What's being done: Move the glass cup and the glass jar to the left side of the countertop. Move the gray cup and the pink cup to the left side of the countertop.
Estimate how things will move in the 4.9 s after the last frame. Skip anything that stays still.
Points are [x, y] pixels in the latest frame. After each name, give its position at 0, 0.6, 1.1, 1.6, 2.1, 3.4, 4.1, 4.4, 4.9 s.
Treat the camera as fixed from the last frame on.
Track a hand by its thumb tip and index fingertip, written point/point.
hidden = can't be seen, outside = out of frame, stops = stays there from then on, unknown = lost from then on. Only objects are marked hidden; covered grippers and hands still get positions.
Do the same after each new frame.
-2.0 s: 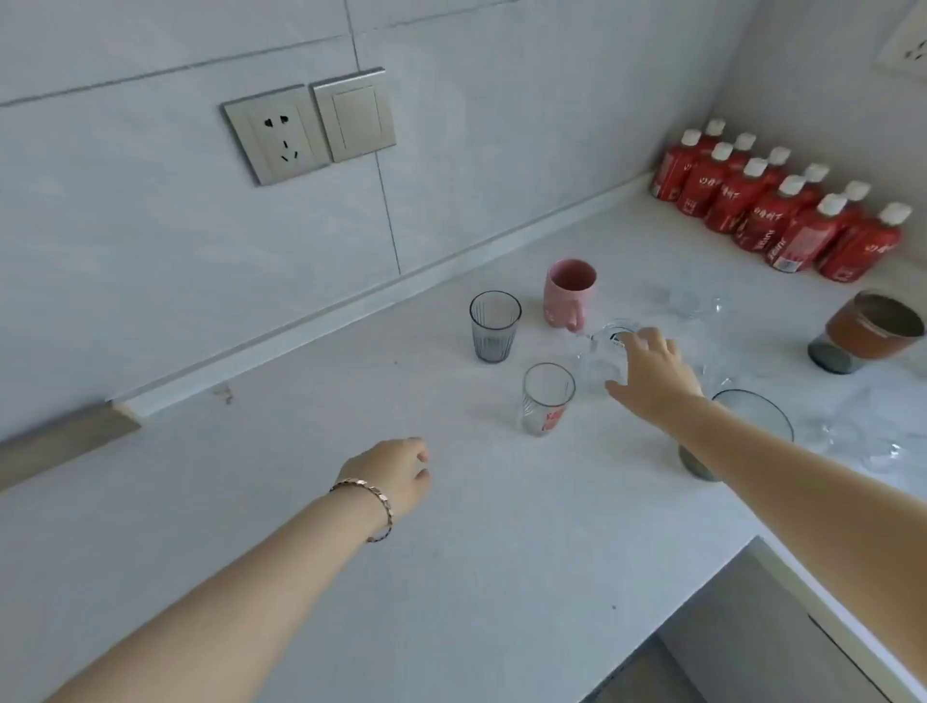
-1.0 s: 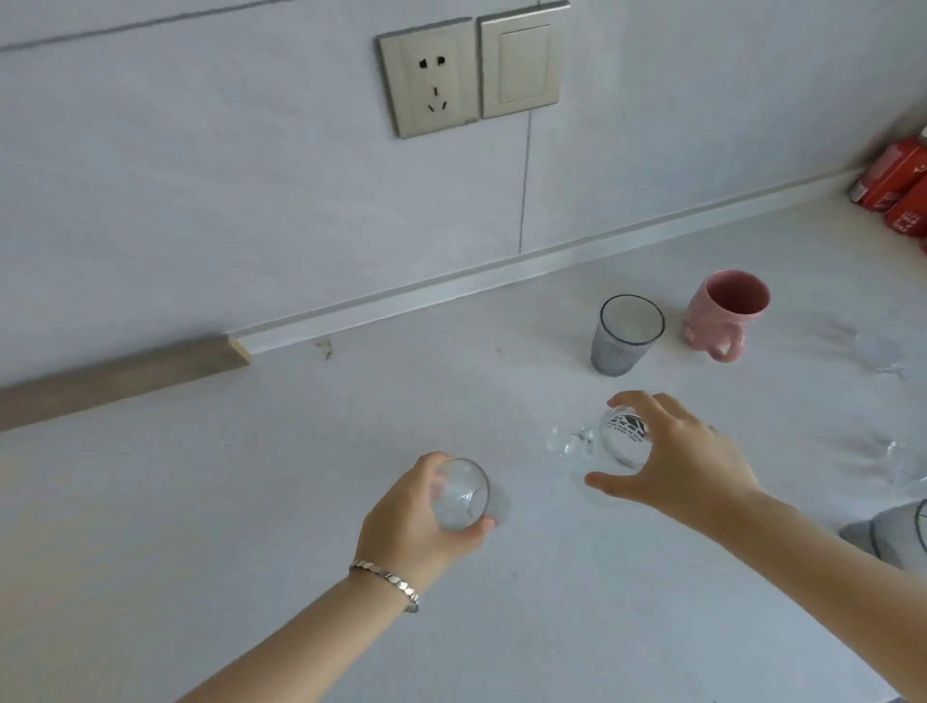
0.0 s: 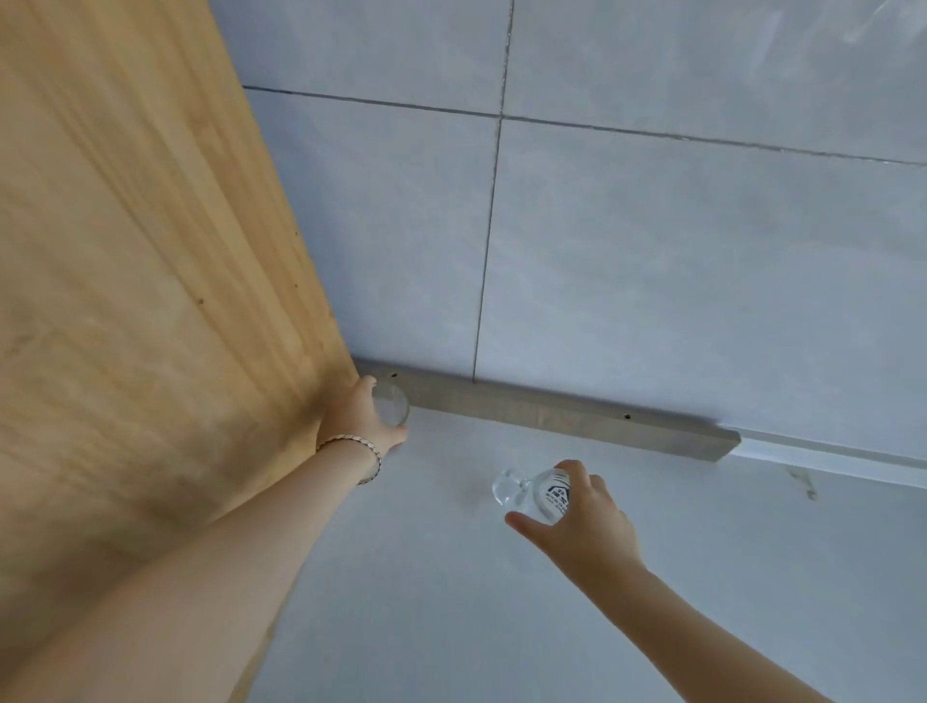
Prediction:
glass jar with handle: [546, 494] [448, 413] [437, 408] stops
gray ribbed glass cup: outside outside outside outside outside outside [740, 682] [536, 518] [511, 414]
pink mug: outside outside outside outside outside outside outside [732, 640] [623, 513]
left hand: [404, 434]/[376, 388] [404, 422]/[380, 370] [393, 414]/[378, 355] [486, 521]/[480, 524] outside outside outside/[731, 595] [554, 565]/[533, 466] [515, 438]/[503, 384]
right hand: [506, 513]/[549, 469] [442, 436]/[445, 370] [420, 419]/[454, 368] [605, 598]/[604, 563] outside outside outside [702, 679]/[726, 544] [595, 534]/[639, 451]

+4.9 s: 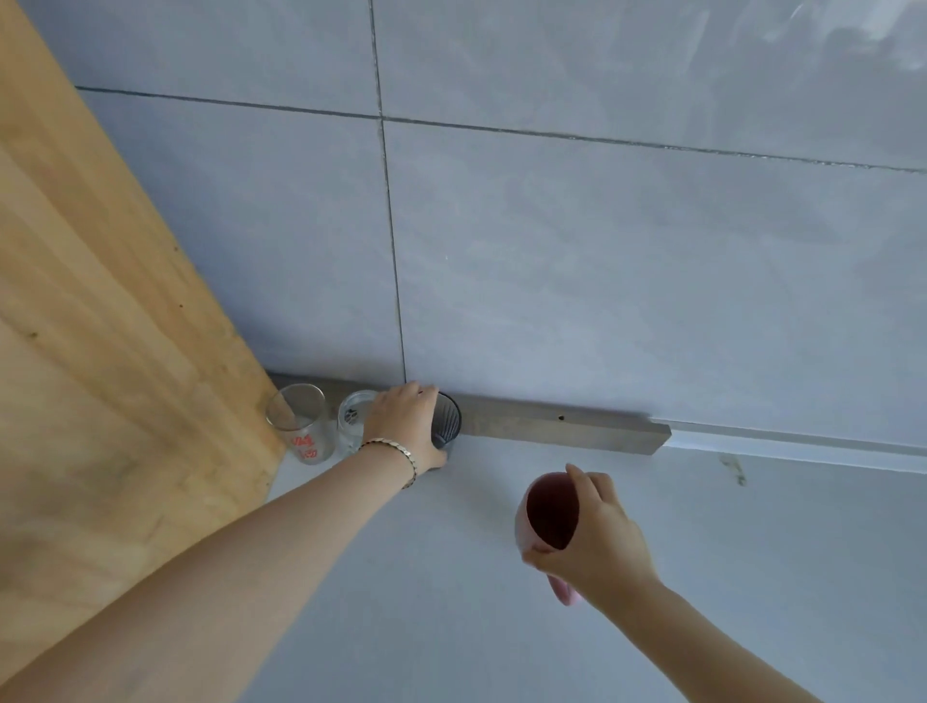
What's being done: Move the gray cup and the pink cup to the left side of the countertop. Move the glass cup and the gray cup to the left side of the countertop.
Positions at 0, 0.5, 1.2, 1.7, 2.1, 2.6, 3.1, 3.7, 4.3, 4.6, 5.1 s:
gray ribbed glass cup: [440, 425] [427, 423] [418, 431] stops
pink mug: [549, 522] [475, 433] [481, 442] stops
large smoky gray glass cup: outside outside outside outside outside outside outside outside [577, 488] [546, 439] [550, 443]
clear footed glass with handle: outside outside outside outside outside outside outside outside [373, 630] [367, 591] [326, 534]
left hand: [444, 450]/[432, 394] [431, 444]/[431, 376] [580, 628]/[578, 619] outside outside outside outside outside [405, 702]/[362, 591] [386, 644]/[346, 547] [347, 574]/[301, 504]
right hand: [521, 546]/[566, 455] [455, 448]/[502, 392] [730, 684]/[721, 639] outside outside outside outside outside [551, 510]/[588, 430] [517, 453]/[566, 390] [540, 501]/[582, 466]

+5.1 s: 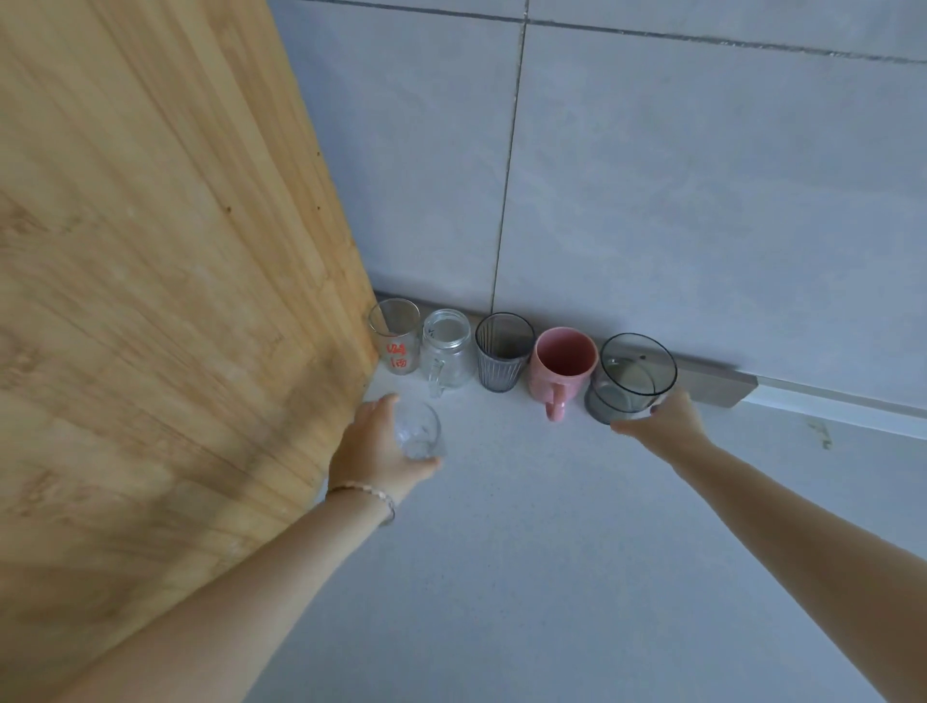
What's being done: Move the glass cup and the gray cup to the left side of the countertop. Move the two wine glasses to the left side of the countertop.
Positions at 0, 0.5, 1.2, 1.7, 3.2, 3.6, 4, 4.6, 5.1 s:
clear footed glass with handle: [414, 432] [385, 386] hidden hidden hidden hidden [368, 387] stops
clear footed glass with handle: outside outside outside outside outside outside outside outside [471, 523]
clear footed glass with handle: outside outside outside outside hidden hidden hidden outside [673, 609]
left hand: [439, 459]/[402, 398] [397, 409]/[372, 362] [804, 589]/[807, 600] outside outside outside outside outside [482, 560]/[450, 457]
right hand: [615, 428]/[660, 404] [601, 508]/[592, 493] outside unknown

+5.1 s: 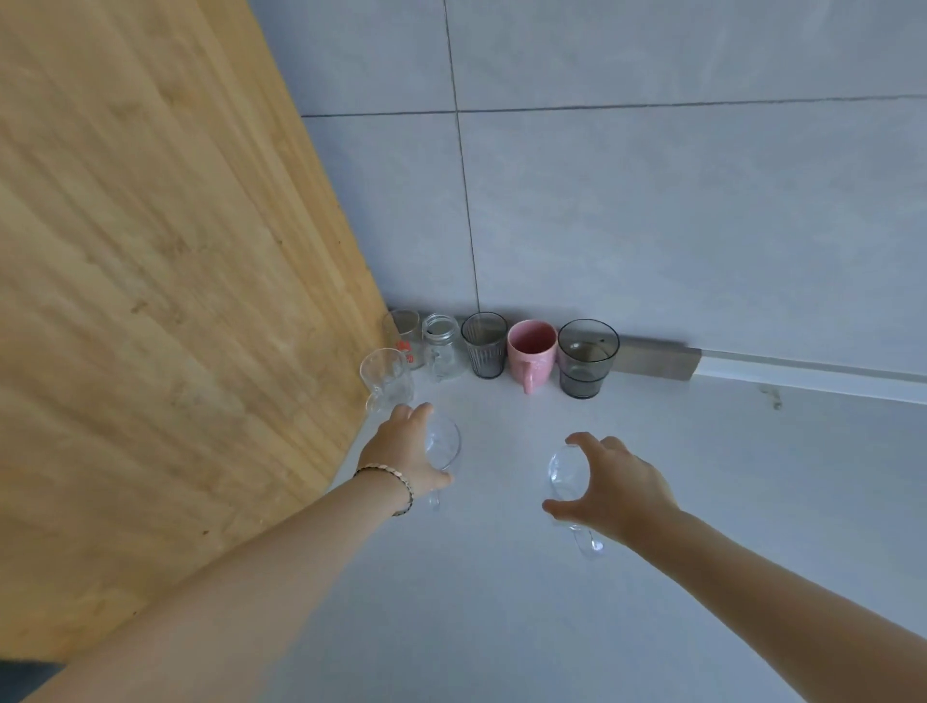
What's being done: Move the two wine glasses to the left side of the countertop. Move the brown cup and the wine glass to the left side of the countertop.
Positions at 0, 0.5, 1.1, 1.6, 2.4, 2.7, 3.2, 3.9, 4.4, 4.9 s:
clear footed glass with handle: [439, 442] [438, 399] [434, 392] [425, 393] stops
clear footed glass with handle: [571, 481] [496, 424] [474, 389] stops
left hand: [452, 476]/[431, 407] [444, 413]/[432, 371] [443, 402]/[427, 349] [614, 516]/[612, 503] unknown
right hand: [540, 500]/[563, 433] [470, 437]/[504, 393] [456, 413]/[504, 369] [722, 591]/[730, 572] unknown

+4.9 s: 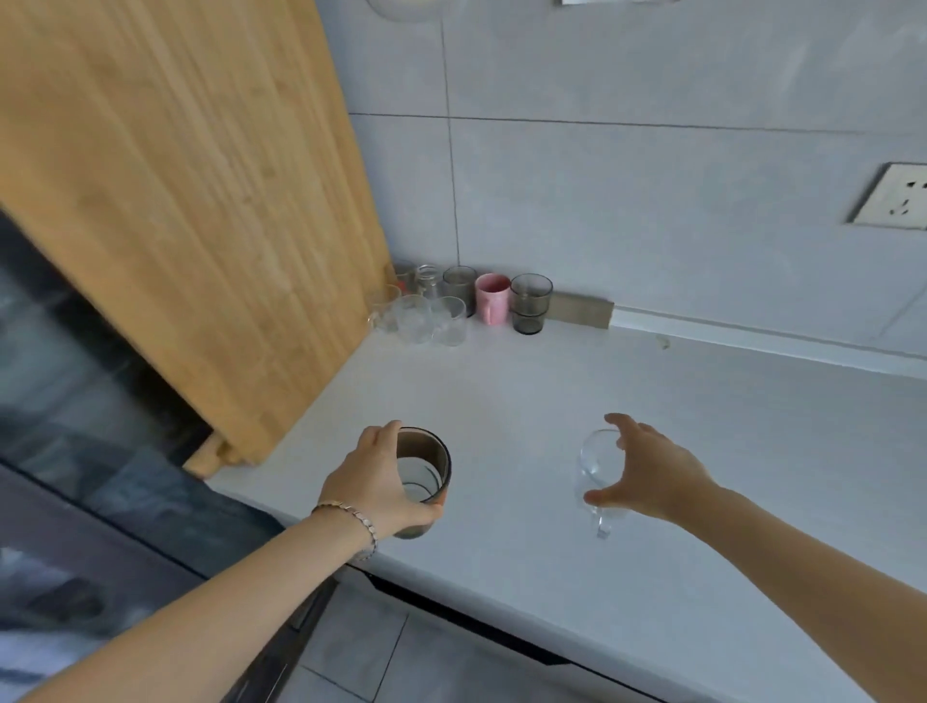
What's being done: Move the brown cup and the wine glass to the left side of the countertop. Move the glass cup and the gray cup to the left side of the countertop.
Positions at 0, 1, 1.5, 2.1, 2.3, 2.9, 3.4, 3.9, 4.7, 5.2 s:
glass cup with brown sleeve: [420, 477] [409, 328] [487, 328] [524, 328] stops
clear footed glass with handle: [603, 467] [483, 329] stops
left hand: [447, 497]/[404, 414] [420, 340]/[408, 303] [493, 344]/[489, 301] [404, 357]/[406, 354] [400, 361]/[402, 361] [541, 416]/[544, 419] outside outside outside outside
right hand: [580, 497]/[600, 416] [462, 336]/[498, 310] [458, 360]/[491, 320] [492, 337]/[532, 325] [495, 347]/[529, 337] [636, 470]/[657, 476] outside unknown

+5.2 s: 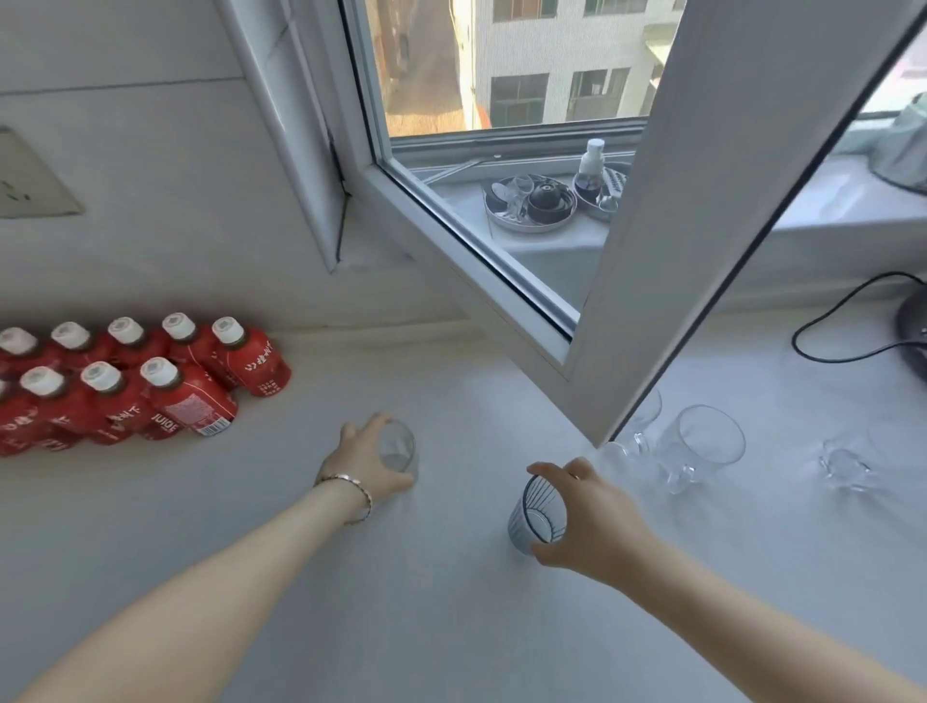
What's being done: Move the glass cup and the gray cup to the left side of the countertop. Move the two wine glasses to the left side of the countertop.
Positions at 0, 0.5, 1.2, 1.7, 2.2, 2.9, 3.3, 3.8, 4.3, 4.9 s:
small clear glass mug: [394, 449] outside hidden hidden hidden hidden hidden hidden hidden hidden
blue-gray ribbed glass cup: [537, 515] outside hidden hidden hidden hidden hidden hidden hidden hidden
left hand: [414, 473]/[394, 420] outside unknown
right hand: [528, 537]/[523, 455] outside/[464, 630] unknown

